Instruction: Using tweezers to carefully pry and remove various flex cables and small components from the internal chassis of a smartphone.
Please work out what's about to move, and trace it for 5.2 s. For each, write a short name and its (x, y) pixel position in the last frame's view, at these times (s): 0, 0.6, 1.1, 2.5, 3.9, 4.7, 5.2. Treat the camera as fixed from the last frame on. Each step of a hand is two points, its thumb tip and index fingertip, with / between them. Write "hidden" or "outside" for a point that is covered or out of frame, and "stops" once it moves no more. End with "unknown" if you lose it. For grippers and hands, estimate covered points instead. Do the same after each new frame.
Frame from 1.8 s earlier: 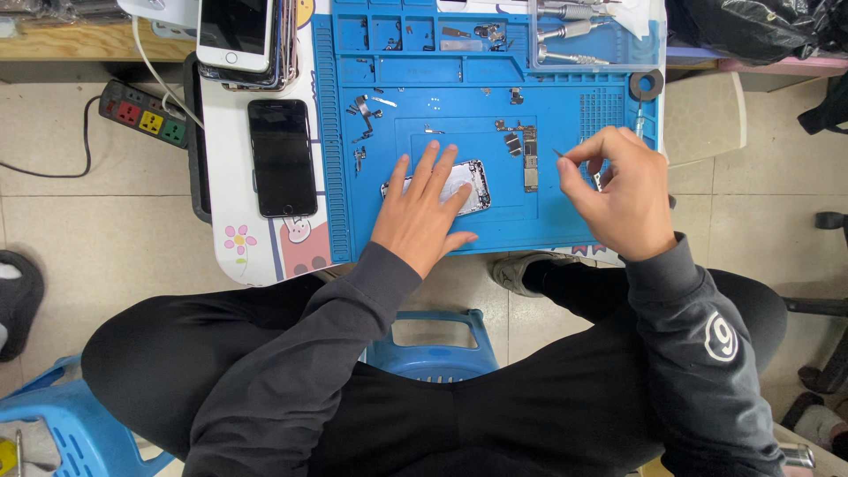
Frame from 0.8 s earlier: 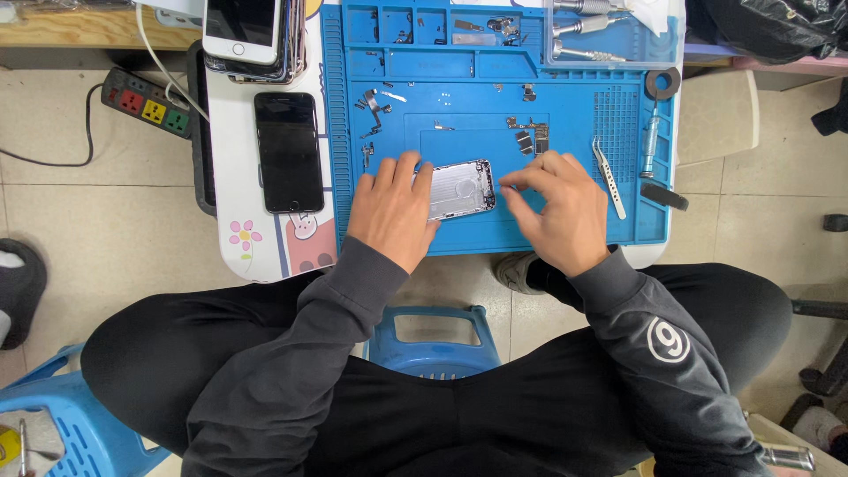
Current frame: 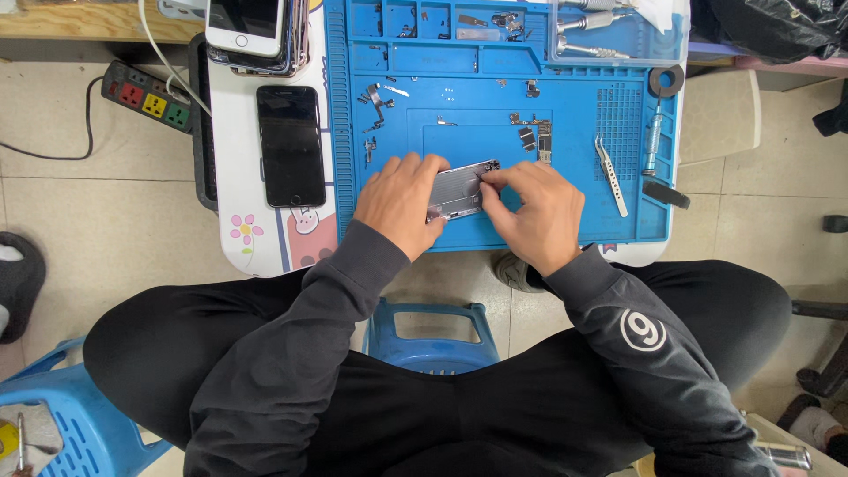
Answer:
tiny thin dark metal piece: (478, 180) (466, 189) (460, 191) (478, 182) hidden hidden hidden
left hand: (437, 220)/(443, 167) (447, 226)/(448, 169) (451, 225)/(447, 171) (444, 239)/(429, 183) stops
right hand: (488, 180)/(485, 182) (472, 192)/(470, 195) (472, 192)/(470, 196) (487, 183)/(482, 182) stops

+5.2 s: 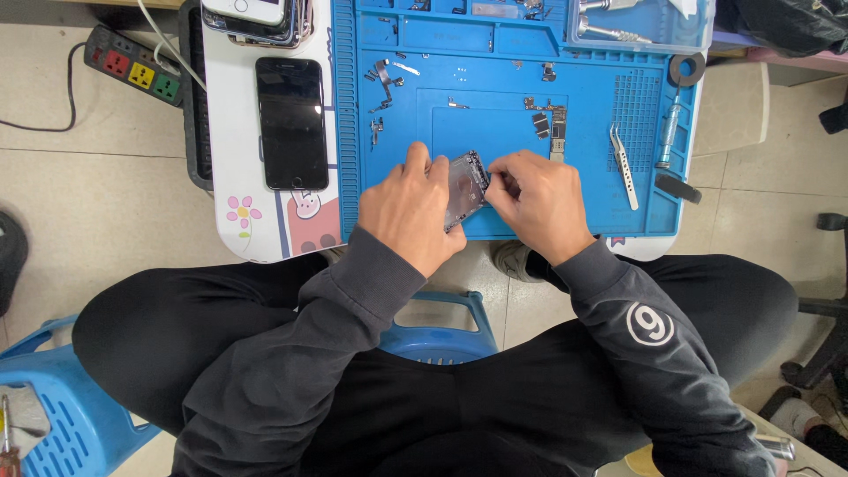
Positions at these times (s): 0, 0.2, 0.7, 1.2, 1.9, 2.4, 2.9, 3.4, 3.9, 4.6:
right hand: (499, 171)/(494, 177) (500, 172)/(495, 178) (495, 172)/(490, 174) (500, 170)/(496, 170) (498, 173)/(491, 171) (496, 167)/(489, 167) (493, 160)/(488, 159) (494, 160)/(488, 159) (492, 157)/(486, 156) (491, 152)/(485, 152)

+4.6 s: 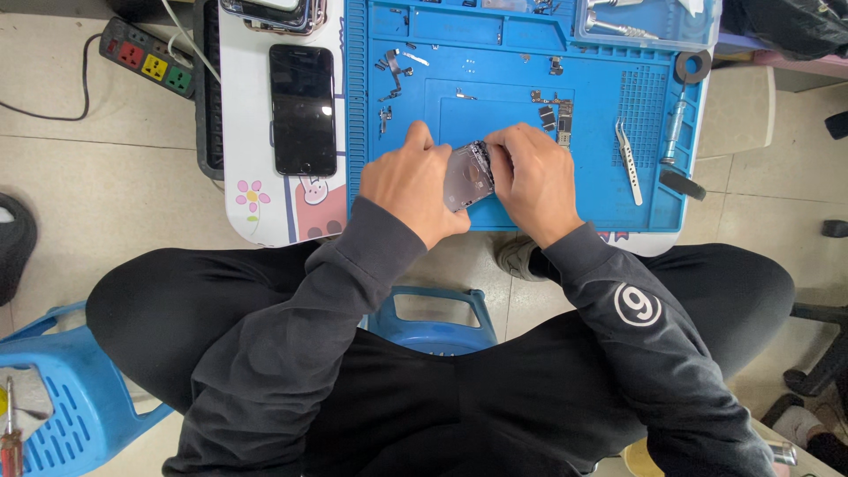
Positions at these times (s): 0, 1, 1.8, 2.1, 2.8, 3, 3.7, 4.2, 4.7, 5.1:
silver smartphone chassis: (457, 179) (449, 175) (450, 174) (450, 174) (450, 176) (450, 175) (452, 173) (485, 136) (491, 131) (487, 128)
tiny thin dark metal piece: hidden hidden hidden hidden hidden hidden (523, 111) (551, 103) stops
left hand: (460, 213)/(440, 172) (467, 209)/(440, 153) (469, 210)/(438, 152) (470, 210)/(438, 154) (470, 208)/(440, 153) (470, 208)/(440, 151) (470, 209)/(443, 149) (482, 182)/(486, 96) (487, 179)/(466, 89) (481, 129)/(432, 60)
right hand: (497, 142)/(491, 142) (493, 140)/(486, 139) (494, 140)/(486, 139) (494, 140)/(486, 140) (497, 140)/(489, 140) (496, 141)/(490, 140) (530, 117)/(523, 116) (555, 116)/(547, 112) (566, 114)/(561, 106) (563, 117)/(557, 110)

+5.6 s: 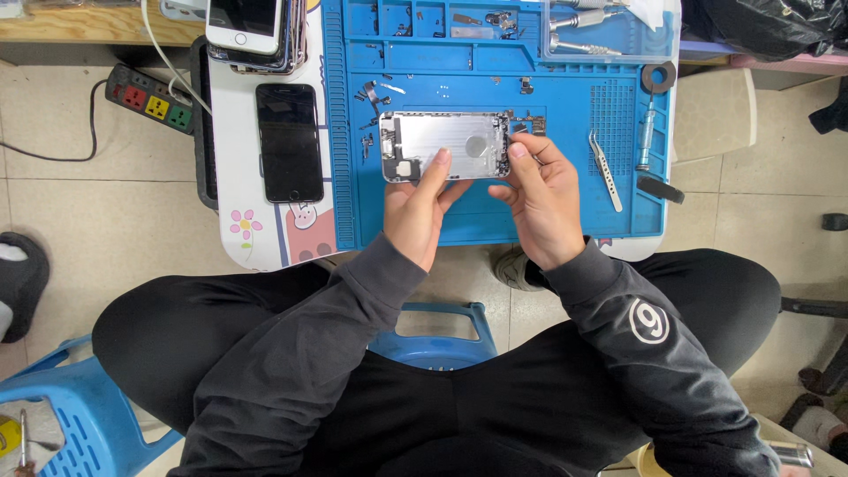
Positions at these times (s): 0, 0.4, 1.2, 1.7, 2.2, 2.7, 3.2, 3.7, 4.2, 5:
silver smartphone chassis: (445, 146) (427, 142) (434, 151) (437, 155) (428, 148) (433, 137) (441, 123) (442, 125) (435, 155) (395, 136)
tiny thin dark metal piece: (510, 136) (511, 140) (486, 162) (472, 176) (473, 167) (473, 164) (475, 164) (476, 166) (480, 167) (485, 160)
left hand: (448, 155)/(437, 136) (431, 139)/(417, 121) (436, 153)/(429, 181) (446, 164)/(432, 188) (437, 163)/(434, 181) (442, 154)/(443, 170) (457, 142)/(460, 151) (460, 145)/(467, 160) (446, 152)/(453, 180) (424, 140)/(386, 117)
right hand: (516, 149)/(511, 141) (520, 148)/(513, 146) (496, 162)/(490, 155) (488, 178)/(479, 172) (487, 171)/(480, 168) (485, 167)/(479, 164) (486, 168)/(479, 165) (487, 170)/(480, 167) (493, 172)/(486, 169) (495, 160)/(488, 158)

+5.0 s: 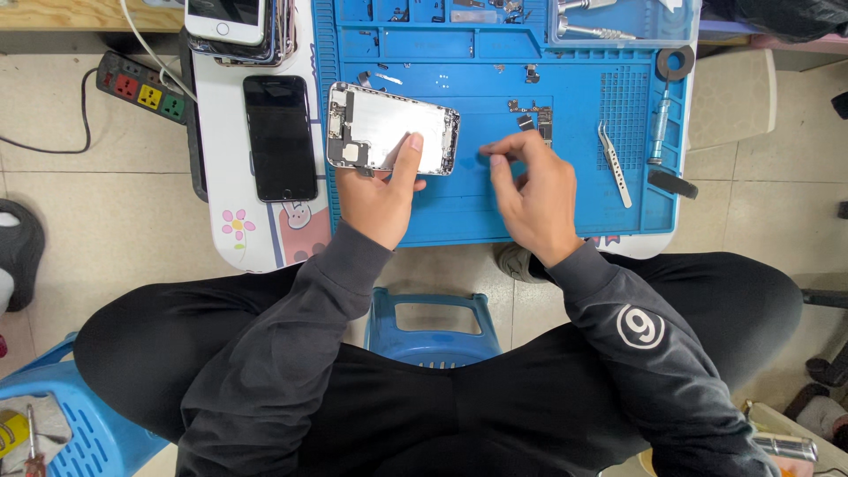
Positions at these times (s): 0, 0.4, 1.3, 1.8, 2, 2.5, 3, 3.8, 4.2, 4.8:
silver smartphone chassis: (392, 131) (391, 126) (412, 138) (414, 138) (414, 137) (401, 128) (406, 131) stops
tiny thin dark metal piece: (488, 156) (495, 155) (514, 150) (517, 158) (517, 154) hidden hidden (501, 166) (499, 164) hidden
left hand: (423, 136)/(382, 110) (418, 128)/(380, 109) (431, 140)/(421, 127) (439, 138)/(424, 124) (439, 139)/(418, 120) (422, 140)/(405, 132) (429, 132)/(413, 128) stops
right hand: (499, 156)/(492, 154) (541, 150)/(535, 151) (522, 150)/(519, 153) (523, 157)/(520, 159) (522, 153)/(522, 155) (486, 200)/(481, 204) (489, 207)/(485, 210) (519, 167)/(509, 165) (516, 162)/(508, 161) (509, 167)/(501, 165)

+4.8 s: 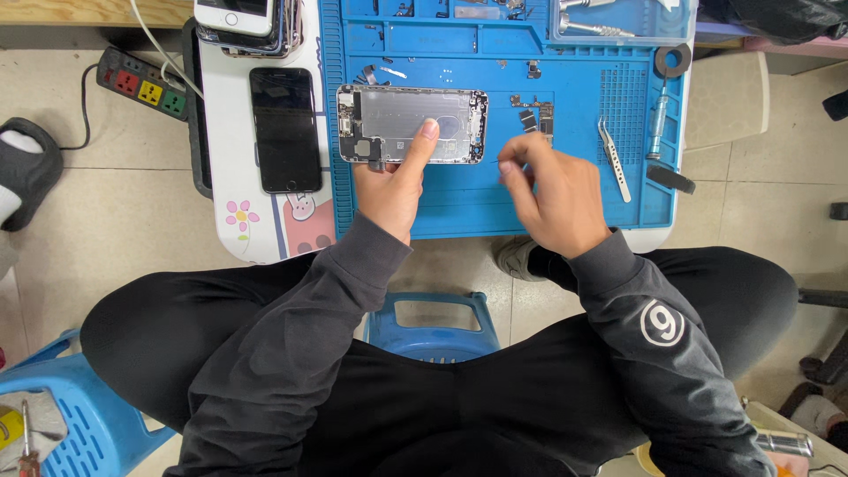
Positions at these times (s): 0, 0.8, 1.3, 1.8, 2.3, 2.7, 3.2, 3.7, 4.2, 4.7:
silver smartphone chassis: (412, 125) (413, 126) (426, 139) (437, 154) (439, 154) (433, 146) stops
tiny thin dark metal piece: hidden hidden (517, 156) (487, 164) stops
left hand: (438, 125)/(415, 120) (440, 126)/(415, 120) (446, 148)/(433, 140) (451, 169)/(448, 182) (450, 167)/(444, 174) (450, 159)/(444, 167) (451, 160)/(448, 174) (451, 162)/(451, 180) (451, 161)/(454, 182) (451, 161)/(444, 183)
right hand: (511, 161)/(503, 159) (488, 193)/(485, 191) (530, 154)/(524, 154) (502, 167)/(499, 163) (495, 162)/(493, 159) (494, 160)/(490, 162) (494, 164)/(489, 165) stops

